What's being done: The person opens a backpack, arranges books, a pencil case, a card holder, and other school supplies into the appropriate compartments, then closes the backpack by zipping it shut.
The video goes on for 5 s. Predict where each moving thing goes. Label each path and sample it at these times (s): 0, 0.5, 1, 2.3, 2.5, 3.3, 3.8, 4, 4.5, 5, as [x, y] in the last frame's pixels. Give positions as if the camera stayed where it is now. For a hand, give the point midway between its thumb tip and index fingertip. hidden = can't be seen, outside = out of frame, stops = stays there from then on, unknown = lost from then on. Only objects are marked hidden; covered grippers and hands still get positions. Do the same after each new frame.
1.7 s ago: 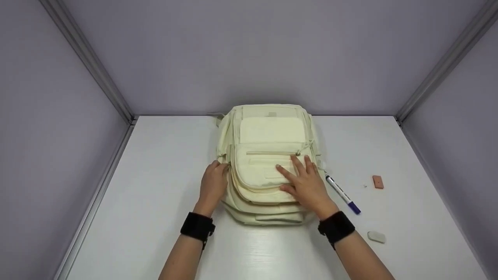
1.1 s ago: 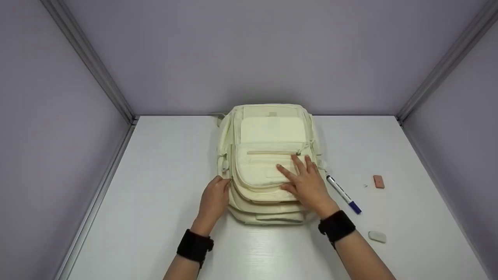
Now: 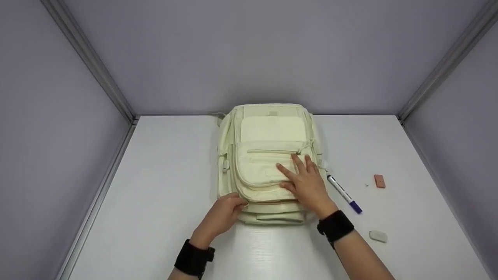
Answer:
left hand: [248, 204] [263, 208] [259, 200] [262, 188] stops

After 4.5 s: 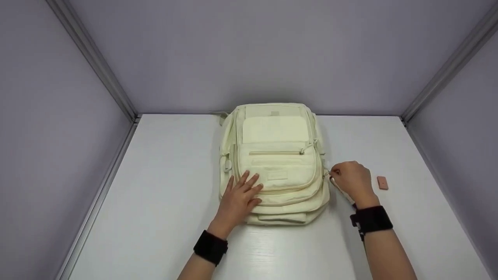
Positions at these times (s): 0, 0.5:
right hand: [330, 172] [330, 160]

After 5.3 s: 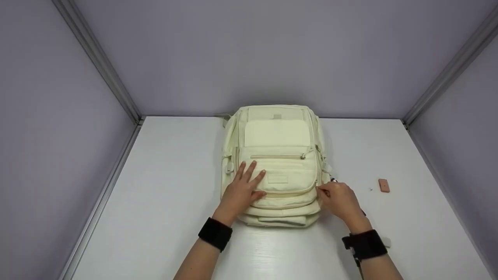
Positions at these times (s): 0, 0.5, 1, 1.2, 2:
left hand: [265, 180] [265, 180] [265, 180] [265, 181] [274, 195]
right hand: [317, 189] [307, 199] [294, 202] [285, 203] [276, 202]

